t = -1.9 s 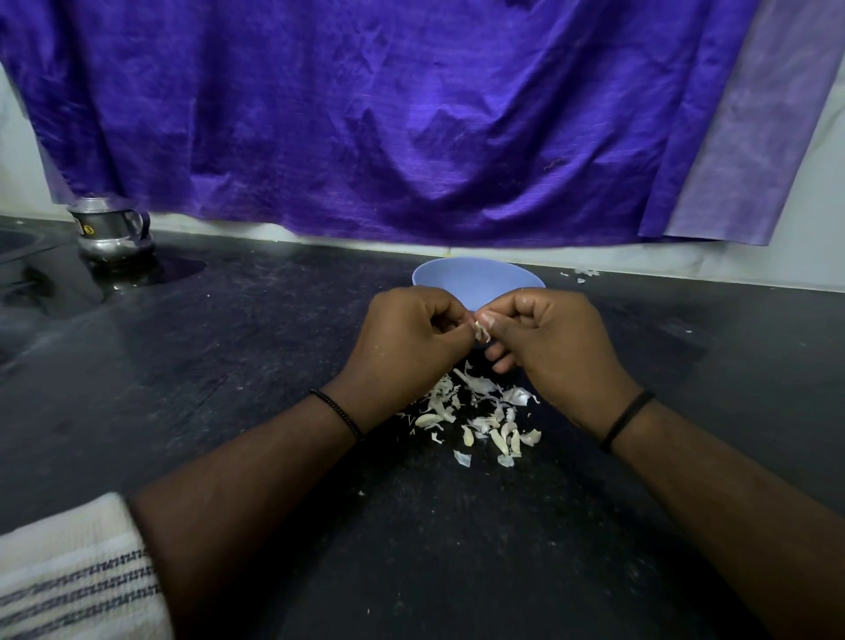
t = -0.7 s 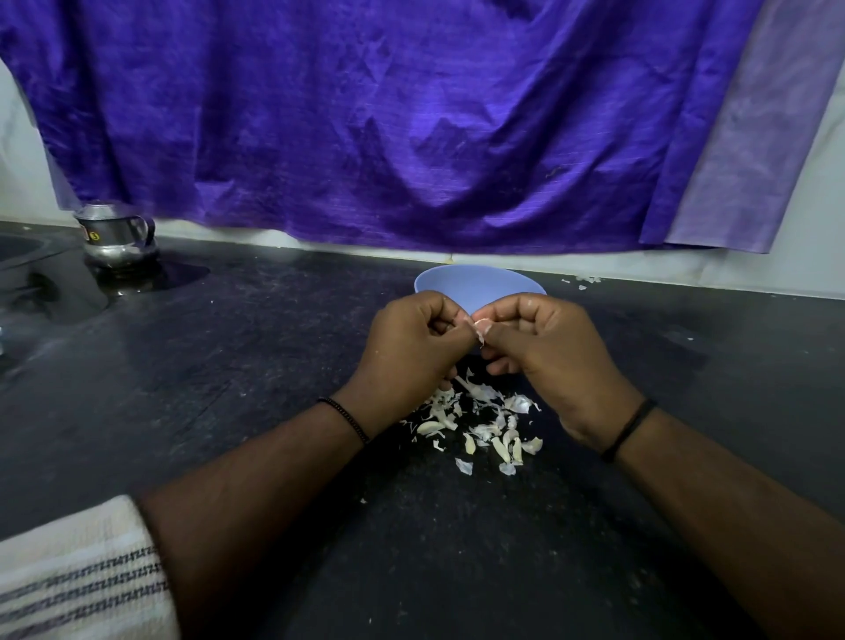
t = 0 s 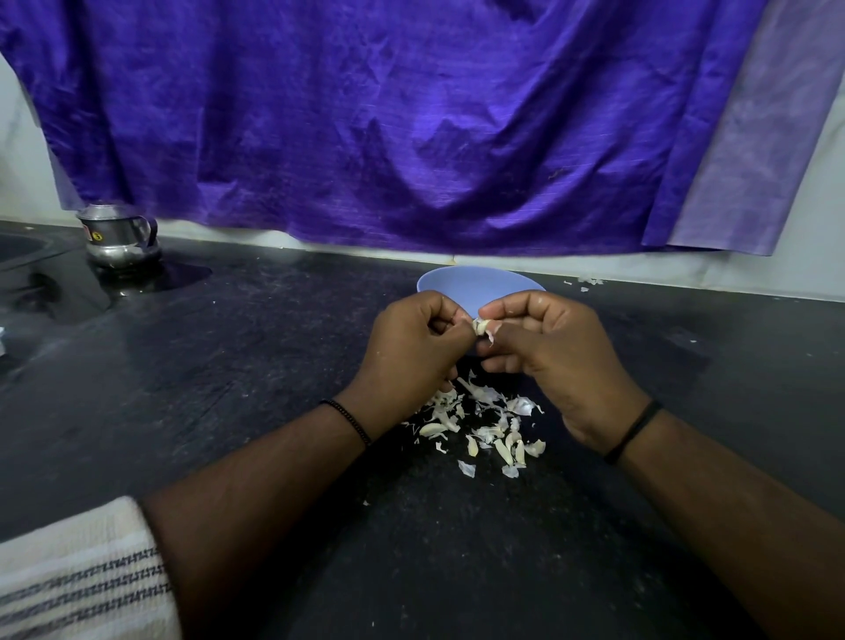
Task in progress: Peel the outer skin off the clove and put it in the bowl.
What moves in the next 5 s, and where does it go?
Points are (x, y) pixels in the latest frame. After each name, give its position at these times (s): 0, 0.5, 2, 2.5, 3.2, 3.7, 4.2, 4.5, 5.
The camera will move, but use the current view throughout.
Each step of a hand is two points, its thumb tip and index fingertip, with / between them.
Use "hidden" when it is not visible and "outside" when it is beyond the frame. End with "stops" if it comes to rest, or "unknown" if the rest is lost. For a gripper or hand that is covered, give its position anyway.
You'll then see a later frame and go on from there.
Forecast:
small garlic clove: (481, 327) (482, 319) (484, 325) (486, 325) (505, 310) (504, 284) hidden hidden hidden
left hand: (465, 319)/(467, 332) (451, 312)/(458, 326) (460, 311)/(463, 323) (448, 325)/(439, 326) (454, 319)/(446, 345) (448, 323)/(448, 340) (445, 322)/(449, 338) (450, 323)/(431, 360) (468, 339)/(427, 367)
right hand: (485, 327)/(482, 318) (490, 320)/(486, 312) (476, 334)/(487, 327) (479, 331)/(489, 329) (506, 298)/(511, 299) (507, 285)/(504, 274) (502, 257)/(492, 261) (487, 334)/(500, 362) (496, 419)/(492, 412)

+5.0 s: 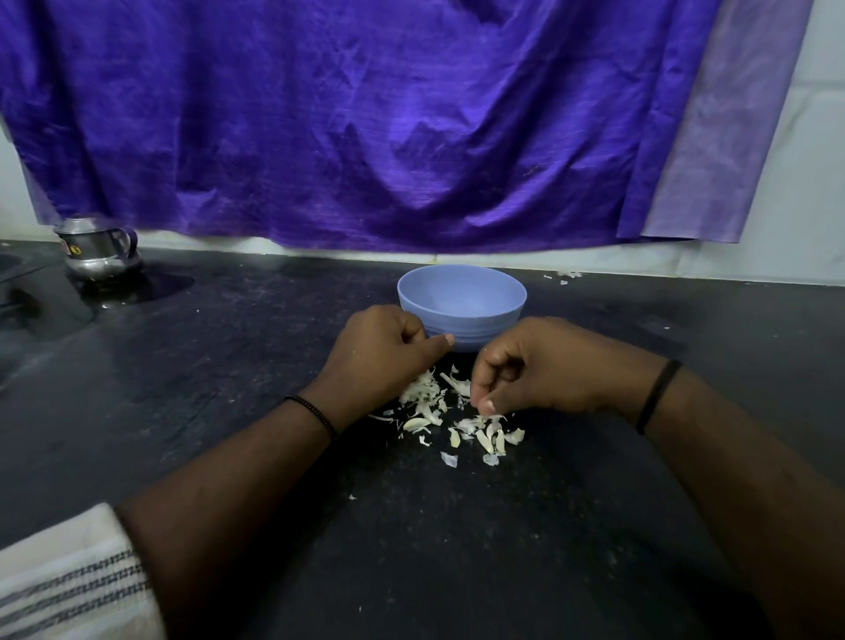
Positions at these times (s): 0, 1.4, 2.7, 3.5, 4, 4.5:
slender garlic clove: hidden (472, 338) (460, 315) (468, 304) (468, 304) (463, 315)
left hand: (448, 335)/(408, 365) (470, 350)/(461, 332) (456, 317)/(447, 314) (437, 296)/(449, 292) (452, 310)/(458, 304) (451, 310)/(458, 312)
right hand: (476, 410)/(472, 405) (478, 337)/(471, 341) (458, 299)/(455, 322) (468, 305)/(461, 303) (470, 307)/(470, 304) (467, 315)/(467, 314)

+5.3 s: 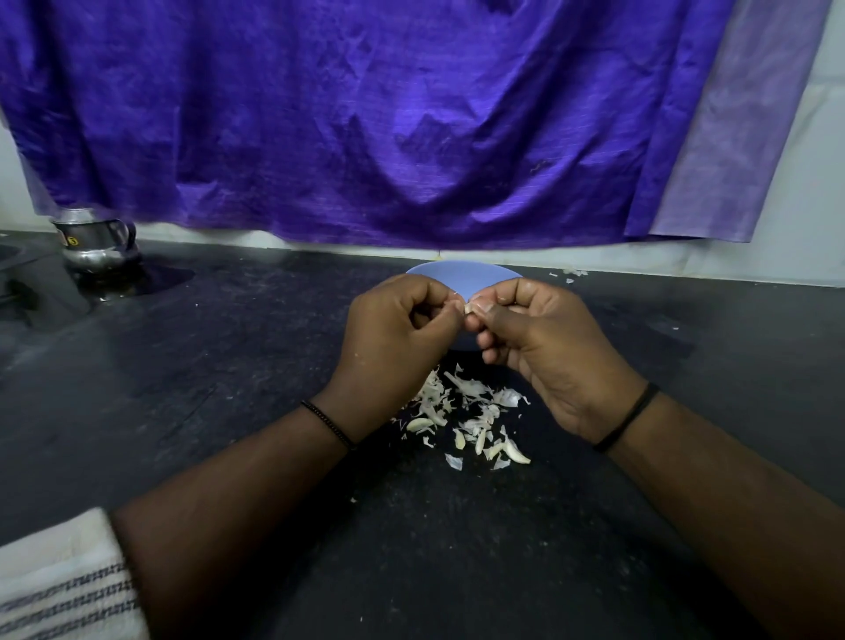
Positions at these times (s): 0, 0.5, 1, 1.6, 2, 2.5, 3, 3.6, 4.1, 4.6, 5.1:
left hand: (451, 300)/(462, 313) (453, 300)/(458, 315) (447, 296)/(454, 308) (442, 299)/(458, 301) (467, 303)/(467, 296) (469, 311)/(464, 294) (463, 305)/(457, 311) (453, 298)/(450, 304) (452, 302)/(452, 308) (455, 309)/(454, 318) (458, 315)/(457, 320)
right hand: (472, 308)/(470, 305) (468, 308)/(464, 306) (471, 315)/(463, 308) (483, 314)/(477, 291) (485, 304)/(478, 288) (481, 303)/(469, 300) (477, 307)/(467, 307) (472, 311)/(464, 296) (474, 310)/(467, 307) (471, 315)/(467, 311) (466, 317)/(461, 315)

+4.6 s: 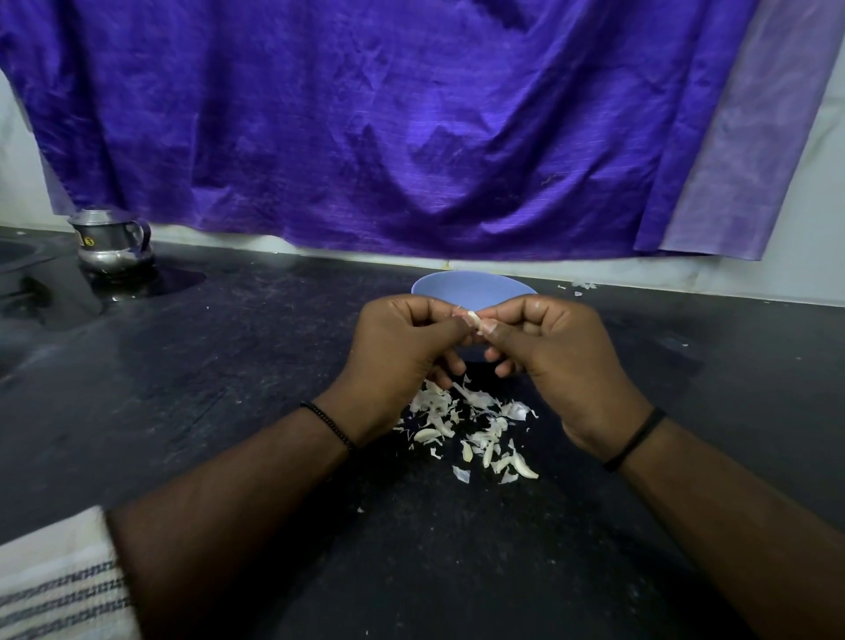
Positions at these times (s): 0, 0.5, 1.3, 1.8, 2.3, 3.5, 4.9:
right hand: (481, 327)/(477, 323) (477, 329)/(472, 327) (479, 329)/(470, 326) (475, 317)/(473, 316) (479, 316)/(476, 299) (485, 323)/(481, 315) (478, 329)/(478, 317)

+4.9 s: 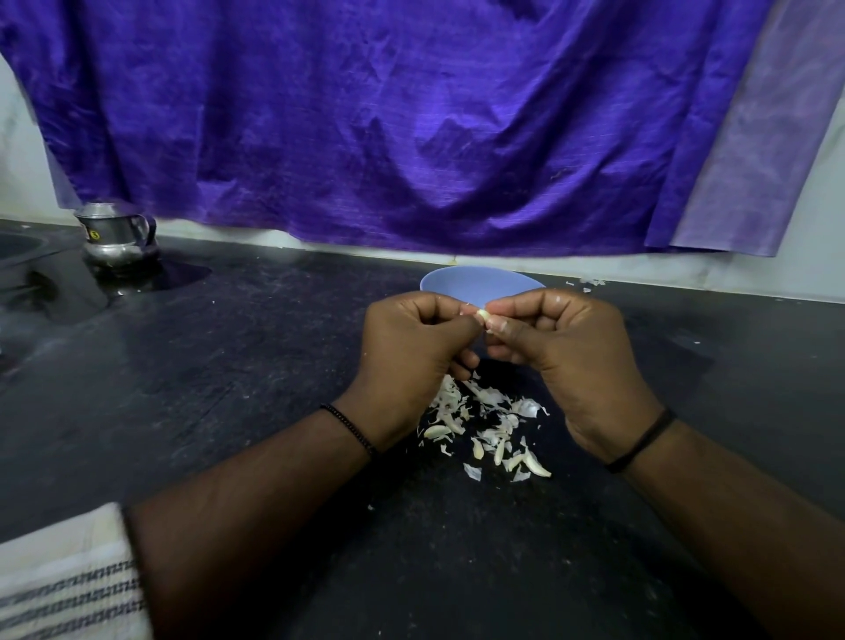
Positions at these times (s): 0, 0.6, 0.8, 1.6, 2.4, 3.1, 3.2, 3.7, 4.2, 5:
left hand: (476, 319)/(478, 322) (473, 327)/(475, 331) (480, 323)/(479, 329) (472, 318)/(473, 326) (473, 330)/(479, 333) (476, 320)/(477, 334) (480, 321)/(477, 339) (472, 326)/(476, 332) (475, 323)/(477, 327) (483, 317)/(484, 313)

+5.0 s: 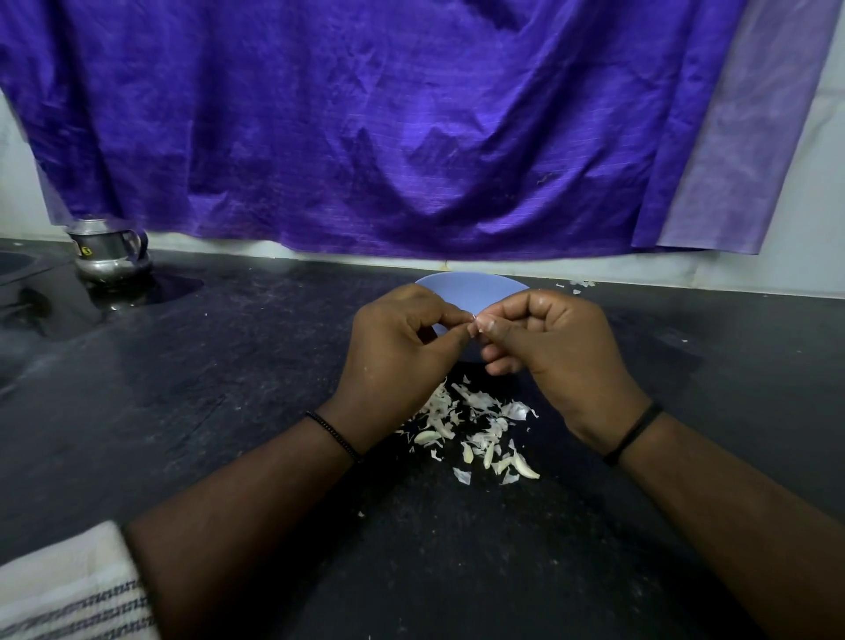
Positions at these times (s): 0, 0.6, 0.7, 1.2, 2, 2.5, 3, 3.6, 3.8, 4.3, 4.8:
slender garlic clove: (475, 323) (470, 325) (469, 315) (477, 322) (475, 324) (482, 314) (481, 304) (476, 313) (475, 315) stops
left hand: (469, 323)/(470, 319) (457, 308)/(462, 305) (457, 307)/(463, 304) (476, 321)/(477, 309) (464, 327)/(469, 322) (465, 318)/(472, 317) (452, 298)/(462, 303) (463, 312)/(469, 306) (456, 314)/(465, 313) (462, 321)/(469, 326) (462, 320)/(468, 331)
right hand: (479, 322)/(481, 322) (476, 322)/(462, 343) (474, 316)/(456, 336) (484, 318)/(475, 336) (481, 319)/(470, 339) (486, 311)/(467, 328) (490, 304)/(473, 311) (487, 313)/(477, 318) (485, 318)/(473, 317) (484, 315)/(478, 326) (478, 311)/(469, 322)

